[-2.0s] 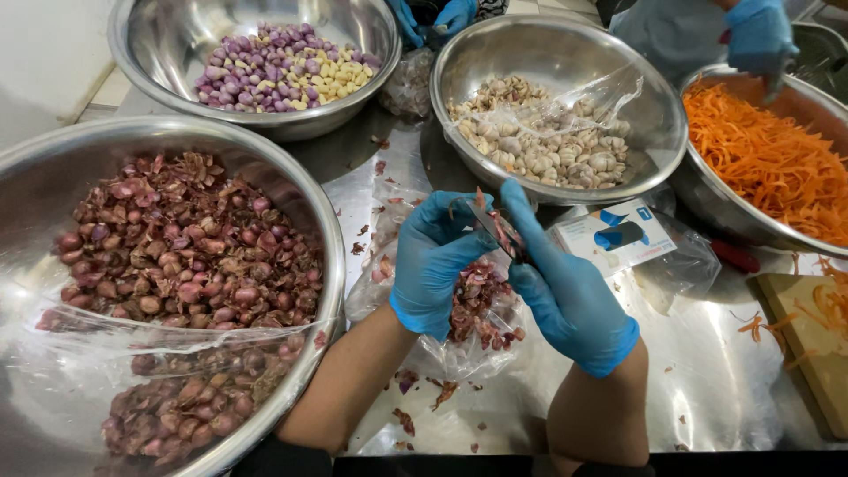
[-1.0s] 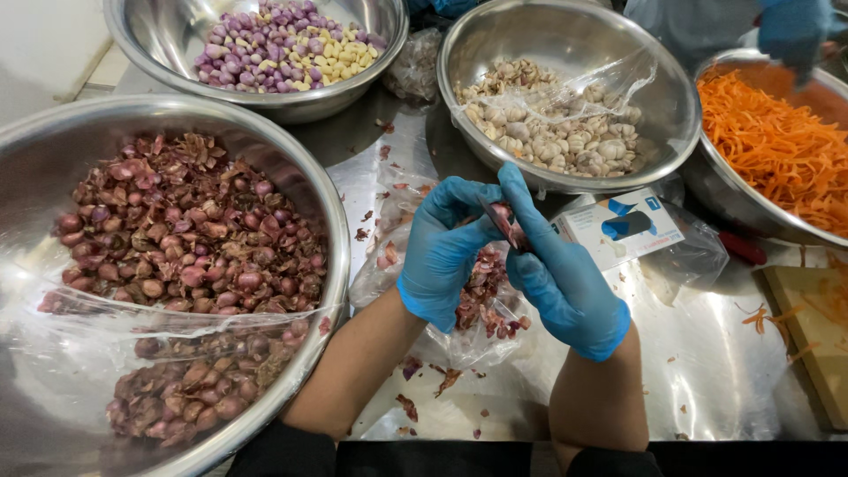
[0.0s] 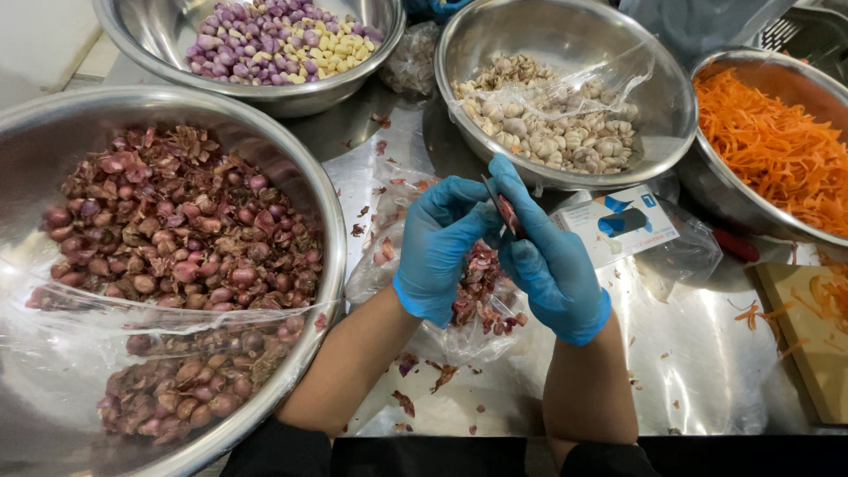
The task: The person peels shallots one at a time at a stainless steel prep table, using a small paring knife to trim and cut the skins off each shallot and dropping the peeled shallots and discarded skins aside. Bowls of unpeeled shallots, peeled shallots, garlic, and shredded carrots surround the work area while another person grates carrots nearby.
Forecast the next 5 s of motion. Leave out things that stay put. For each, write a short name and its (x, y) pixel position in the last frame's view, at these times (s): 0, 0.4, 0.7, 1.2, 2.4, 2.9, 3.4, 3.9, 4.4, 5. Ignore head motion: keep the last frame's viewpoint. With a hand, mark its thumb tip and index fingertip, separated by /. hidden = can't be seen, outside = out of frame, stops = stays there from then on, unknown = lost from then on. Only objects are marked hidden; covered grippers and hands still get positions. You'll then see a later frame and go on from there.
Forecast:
small paring knife: (504, 215) (506, 212) (525, 217) (490, 222) (503, 202) (503, 203) (489, 191) (500, 209) (514, 202) (499, 197)
small purple shallot: (498, 209) (497, 216) (494, 215) (486, 213) (487, 193) (485, 187) (489, 193) (492, 198) stops
left hand: (489, 207)/(487, 194) (498, 224)/(497, 203) (493, 219)/(489, 196) (486, 217)/(485, 198) (486, 196)/(480, 172) (478, 193)/(479, 172) (481, 197)/(479, 181) (488, 206)/(486, 182) (488, 214)/(487, 183) (489, 212)/(481, 188)
right hand: (513, 244)/(506, 174) (516, 241)/(502, 186) (532, 247)/(530, 166) (509, 250)/(504, 186) (521, 234)/(502, 181) (511, 232)/(510, 166) (503, 232)/(500, 182) (515, 243)/(516, 177) (526, 228)/(510, 185) (511, 233)/(500, 178)

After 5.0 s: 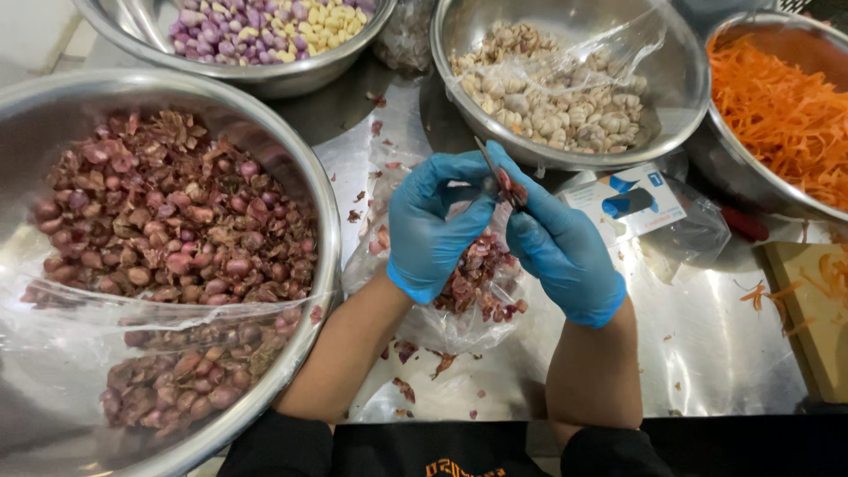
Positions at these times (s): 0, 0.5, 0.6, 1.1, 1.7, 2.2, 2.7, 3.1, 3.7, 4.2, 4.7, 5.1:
small paring knife: (501, 180) (528, 169) (522, 184) (538, 175) (497, 202) (538, 176) (496, 181) (512, 184) (479, 178) (511, 160) (484, 175) (495, 184)
small purple shallot: (493, 186) (487, 165) (492, 170) (496, 180) (496, 196) (496, 192) (488, 185) (488, 176) (473, 175) (474, 166) (483, 181) (470, 178)
left hand: (490, 196)/(482, 171) (478, 172)/(488, 153) (481, 173)/(492, 155) (485, 178)/(491, 166) (490, 199)/(488, 180) (496, 201)/(497, 172) (490, 195)/(485, 172) (486, 185)/(485, 156) (476, 185)/(474, 149) (469, 172)/(478, 141) (484, 180)/(490, 153) (460, 186)/(461, 155)
right hand: (514, 218)/(502, 160) (534, 211)/(559, 132) (532, 222)/(550, 137) (538, 208)/(542, 154) (516, 237)/(510, 175) (538, 218)/(535, 155) (513, 223)/(504, 166) (522, 224)/(519, 155) (498, 222)/(491, 164) (519, 205)/(508, 146) (508, 218)/(504, 160) (498, 214)/(505, 149)

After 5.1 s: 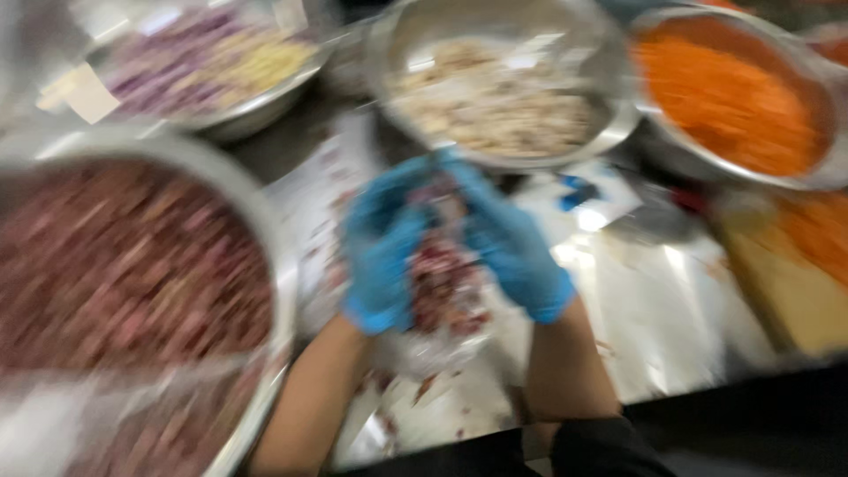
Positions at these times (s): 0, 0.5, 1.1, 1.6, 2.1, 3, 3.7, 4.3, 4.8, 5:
small paring knife: (448, 199) (355, 196) (347, 207) (378, 180) (390, 188) (437, 224) (489, 195) hidden hidden hidden
small purple shallot: (424, 196) (361, 197) (331, 186) (362, 193) (381, 198) (445, 215) (452, 210) hidden hidden hidden
left hand: (416, 205)/(412, 174) (386, 186)/(381, 179) (389, 172)/(387, 164) (382, 168)/(382, 158) (387, 199)/(386, 189) (441, 218)/(437, 207) (451, 212)/(452, 189) (476, 289)/(476, 255) (139, 220)/(135, 222) outside
right hand: (456, 226)/(452, 164) (390, 248)/(389, 187) (386, 251)/(385, 181) (391, 247)/(398, 195) (416, 232)/(414, 180) (462, 250)/(451, 181) (500, 224)/(490, 162) (479, 223)/(479, 207) (395, 92)/(389, 71) (452, 201)/(444, 185)

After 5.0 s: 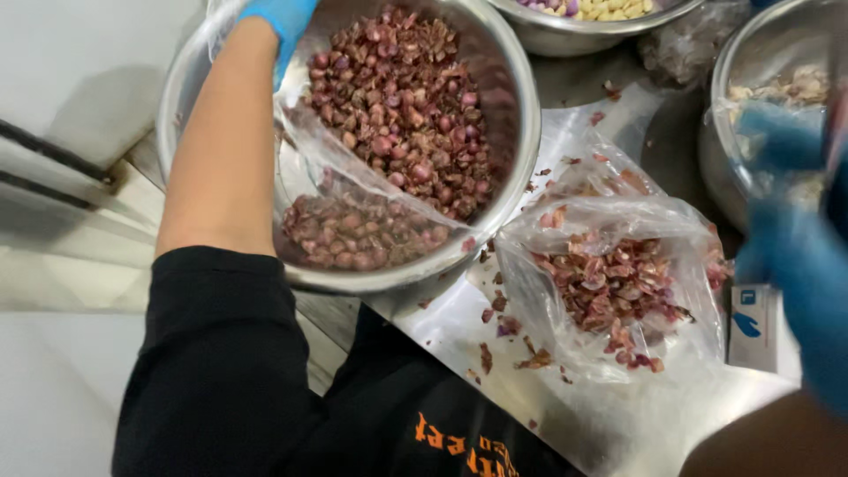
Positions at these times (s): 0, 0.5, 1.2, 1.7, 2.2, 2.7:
small paring knife: hidden hidden hidden (769, 327) (785, 325) (746, 311)
handful of unpeeled shallots: hidden hidden (319, 60) (419, 103) (341, 69) hidden
left hand: outside (387, 125)/(346, 77) (341, 20)/(344, 52) (421, 61)/(441, 73) (363, 7)/(380, 45) (351, 101)/(340, 80)
right hand: (716, 238)/(714, 217) (711, 301)/(713, 280) (743, 366)/(753, 342) (723, 372)/(735, 334) (718, 364)/(738, 311) (708, 355)/(721, 309)

